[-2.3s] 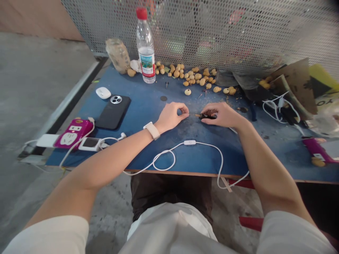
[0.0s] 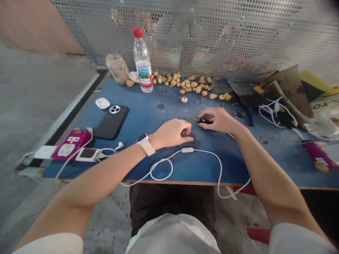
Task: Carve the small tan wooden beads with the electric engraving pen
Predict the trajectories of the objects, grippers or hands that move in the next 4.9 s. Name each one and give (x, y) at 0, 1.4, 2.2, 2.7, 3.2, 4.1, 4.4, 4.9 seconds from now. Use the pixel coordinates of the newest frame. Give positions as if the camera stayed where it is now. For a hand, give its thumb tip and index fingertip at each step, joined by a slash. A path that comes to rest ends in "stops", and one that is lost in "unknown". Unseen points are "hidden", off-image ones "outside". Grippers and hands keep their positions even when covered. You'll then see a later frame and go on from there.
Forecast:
black electric engraving pen with white cord: (204, 121) (201, 125) (201, 115) (204, 112) (205, 112) (208, 124) (205, 124) (205, 126)
left hand: (188, 136)/(184, 135) (180, 122)/(182, 123) (189, 149)/(178, 140) (191, 144)/(182, 128) (190, 147)/(184, 129) (180, 124)/(182, 119) (181, 124)/(181, 121) (180, 123)/(181, 123)
right hand: (198, 125)/(200, 122) (192, 130)/(193, 126) (193, 118)/(197, 115) (194, 115)/(199, 111) (194, 114)/(201, 110) (197, 127)/(200, 123) (195, 128)/(199, 125) (195, 128)/(199, 126)

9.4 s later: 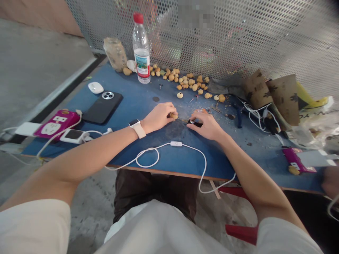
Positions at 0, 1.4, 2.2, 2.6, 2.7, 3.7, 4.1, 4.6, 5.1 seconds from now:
left hand: (172, 119)/(175, 118) (172, 118)/(176, 118) (171, 118)/(175, 117) (172, 119)/(175, 118) (172, 118)/(174, 118) (172, 118)/(174, 118) (172, 118)/(174, 118) (180, 139)/(175, 131) (180, 146)/(172, 122)

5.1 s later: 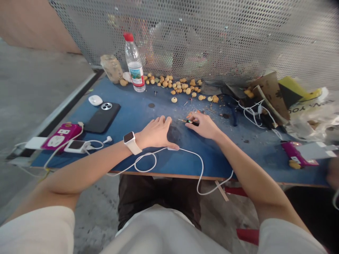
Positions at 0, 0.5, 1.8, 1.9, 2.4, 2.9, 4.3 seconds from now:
black electric engraving pen with white cord: (192, 122) (194, 120) (193, 120) (193, 121) (195, 120) (195, 120) (201, 123)
small tan wooden bead: hidden hidden hidden (165, 87) (164, 105) (166, 111) (168, 115)
left hand: (178, 149)/(169, 126) (165, 114)/(168, 112) (166, 91)/(167, 92) (164, 89)/(166, 88) (163, 108)/(164, 104) (164, 113)/(164, 111) (169, 117)/(167, 120)

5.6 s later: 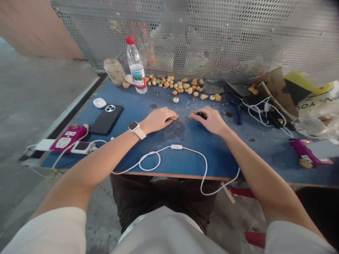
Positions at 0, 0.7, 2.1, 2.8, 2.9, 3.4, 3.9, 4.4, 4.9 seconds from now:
black electric engraving pen with white cord: (201, 114) (234, 93) (243, 100) (242, 96) (243, 96) (237, 96) (213, 102) (221, 101) (211, 106)
right hand: (190, 115)/(194, 116) (217, 91)/(222, 89) (220, 92)/(229, 102) (220, 92)/(231, 105) (219, 91)/(230, 105) (213, 94)/(225, 106) (199, 104)/(212, 110) (209, 109)/(217, 108) (207, 113)/(206, 111)

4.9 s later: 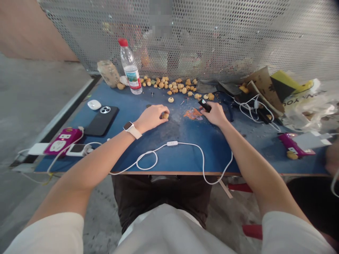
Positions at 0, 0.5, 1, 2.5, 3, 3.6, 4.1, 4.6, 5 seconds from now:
black electric engraving pen with white cord: (205, 105) (207, 103) (209, 104) (209, 101) (200, 101) (191, 101) (204, 104) (179, 140) (178, 143)

